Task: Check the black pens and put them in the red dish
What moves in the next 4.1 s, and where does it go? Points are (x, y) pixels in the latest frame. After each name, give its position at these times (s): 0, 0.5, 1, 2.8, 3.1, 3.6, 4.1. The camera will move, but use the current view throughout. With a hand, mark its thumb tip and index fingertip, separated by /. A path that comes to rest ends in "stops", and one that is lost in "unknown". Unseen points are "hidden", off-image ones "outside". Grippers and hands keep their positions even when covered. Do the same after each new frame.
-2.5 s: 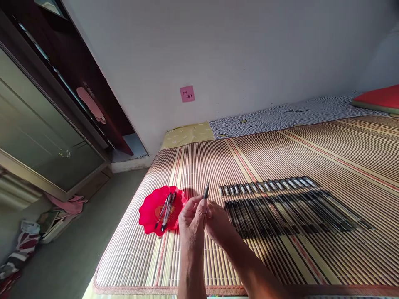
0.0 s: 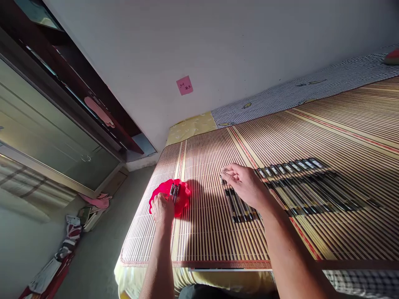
right hand: (221, 173)/(221, 174) (221, 173)/(221, 174) (221, 174)/(220, 175) (229, 169)/(228, 171) (244, 155)/(242, 158) stops

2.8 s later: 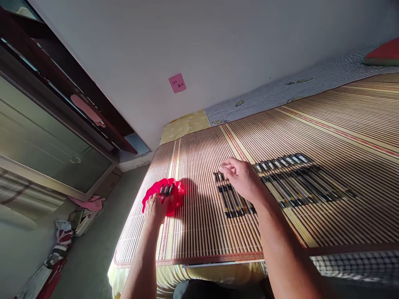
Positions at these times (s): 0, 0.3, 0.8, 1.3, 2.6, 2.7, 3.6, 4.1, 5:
black gel pen: (224, 202) (224, 202) (224, 202) (218, 201) (198, 192) (198, 192) (199, 194) (200, 195) (203, 193)
thin pen ink refill: hidden hidden hidden hidden (208, 183) (213, 171) (213, 169) (214, 169) (205, 174)
left hand: (166, 196)/(161, 195) (182, 194)/(180, 192) (219, 194)/(210, 183) (215, 200)/(210, 186) (202, 189)/(206, 191) (202, 190)/(208, 191) (204, 194)/(207, 190) (205, 195)/(208, 190) (206, 194)/(212, 189)
right hand: (220, 167)/(220, 168) (233, 153)/(232, 156) (235, 153)/(233, 156) (236, 153)/(234, 156) (208, 166)/(212, 170) (221, 156)/(222, 160) (223, 155)/(226, 158) (224, 155)/(224, 157) (207, 165)/(209, 168)

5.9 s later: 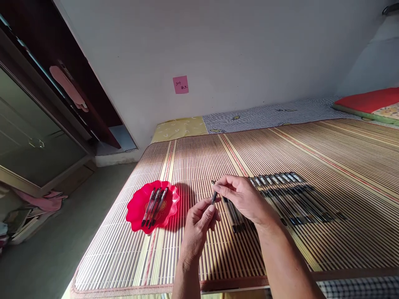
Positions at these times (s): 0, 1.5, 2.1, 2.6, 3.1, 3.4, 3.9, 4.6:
black gel pen: (212, 204) (216, 214) (217, 214) (217, 214) (202, 204) (198, 204) (198, 202) (207, 200)
clear and black pen cap: (214, 185) (214, 185) (214, 185) (214, 185) (214, 185) (211, 190) (206, 194) (213, 183)
left hand: (215, 204)/(221, 199) (217, 202)/(223, 208) (224, 206)/(215, 209) (219, 207)/(224, 215) (207, 199)/(203, 205) (203, 197)/(200, 204) (200, 195)/(205, 202) (210, 199)/(211, 204)
right hand: (210, 186)/(214, 192) (211, 184)/(213, 188) (209, 189)/(214, 191) (212, 186)/(215, 191) (224, 185)/(214, 183) (213, 199)/(211, 205) (205, 196)/(206, 201) (208, 182)/(212, 185)

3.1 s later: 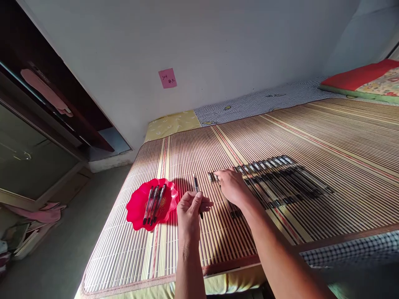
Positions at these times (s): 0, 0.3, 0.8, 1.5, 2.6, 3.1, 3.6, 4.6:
black gel pen: (199, 197) (195, 197) (195, 195) (203, 192) (155, 200) (151, 200) (153, 206) (153, 206)
black gel pen: (231, 209) (231, 209) (231, 209) (231, 209) (231, 209) (231, 209) (231, 209) (208, 197)
clear and black pen cap: (211, 178) (207, 182) (203, 187) (207, 175) (158, 189) (152, 194) (157, 193) (157, 193)
left hand: (203, 191)/(200, 198) (199, 190)/(198, 197) (195, 189)/(201, 194) (205, 191)/(208, 195) (154, 204)/(155, 203) (152, 204)/(148, 202) (214, 194)/(215, 187) (203, 204)/(202, 194)
right hand: (219, 176)/(210, 175) (210, 190)/(209, 196) (202, 189)/(204, 193) (202, 174)/(207, 177) (202, 175)/(206, 178) (210, 170)/(212, 175) (268, 137)/(259, 144) (260, 139)/(253, 145)

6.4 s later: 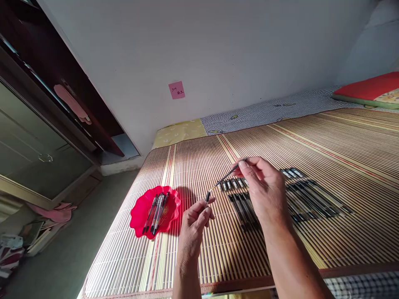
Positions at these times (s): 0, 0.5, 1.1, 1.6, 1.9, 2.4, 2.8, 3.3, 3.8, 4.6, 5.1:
black gel pen: (205, 205) (204, 209) (208, 205) (210, 208) (213, 212) (214, 213) (214, 214) (213, 213) (214, 213) (205, 204) (189, 206)
thin pen ink refill: (228, 174) (233, 176) (218, 186) (212, 192) hidden hidden hidden hidden hidden hidden hidden
left hand: (211, 206)/(214, 210) (211, 208)/(215, 202) (213, 207)/(219, 206) (210, 203)/(221, 201) (216, 207)/(222, 210) (218, 208)/(221, 212) (218, 209)/(221, 212) (217, 209)/(220, 213) (216, 208)/(221, 212) (208, 199)/(210, 202) (189, 197)/(197, 199)
right hand: (240, 161)/(238, 165) (243, 161)/(242, 164) (222, 177)/(219, 181) (212, 185)/(204, 187) (206, 186)/(215, 191) (209, 184)/(211, 186) (210, 183)/(211, 187) (211, 182)/(207, 190) (208, 185)/(208, 194) (218, 174)/(212, 180) (217, 198)/(217, 204)

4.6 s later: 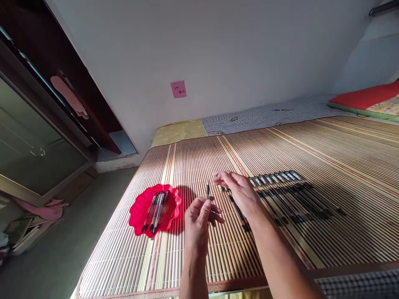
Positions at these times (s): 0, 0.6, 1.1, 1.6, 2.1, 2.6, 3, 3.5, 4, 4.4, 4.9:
black gel pen: (208, 203) (183, 206) (189, 205) (197, 203) (202, 202) (199, 206) (203, 206) (210, 203) (213, 206) (164, 206) (166, 208)
clear and black pen cap: (223, 188) (217, 190) (206, 200) (217, 175) (211, 183) (206, 190) (208, 191) (212, 188) (217, 192) (167, 196) (168, 198)
left hand: (212, 198)/(213, 201) (192, 195)/(199, 198) (200, 198)/(201, 202) (204, 200)/(203, 203) (210, 202)/(208, 203) (209, 204)/(203, 206) (209, 205)/(205, 206) (208, 205)/(209, 207) (213, 207)/(209, 209) (165, 206)/(165, 207) (162, 206)/(160, 205)
right hand: (221, 173)/(215, 179) (218, 197)/(217, 204) (209, 205)/(207, 207) (214, 176)/(218, 174) (209, 184)/(209, 178) (204, 193)/(207, 192) (206, 192)/(210, 194) (208, 191)/(211, 192) (207, 188)/(207, 192) (209, 183)/(209, 184) (226, 171)/(224, 175)

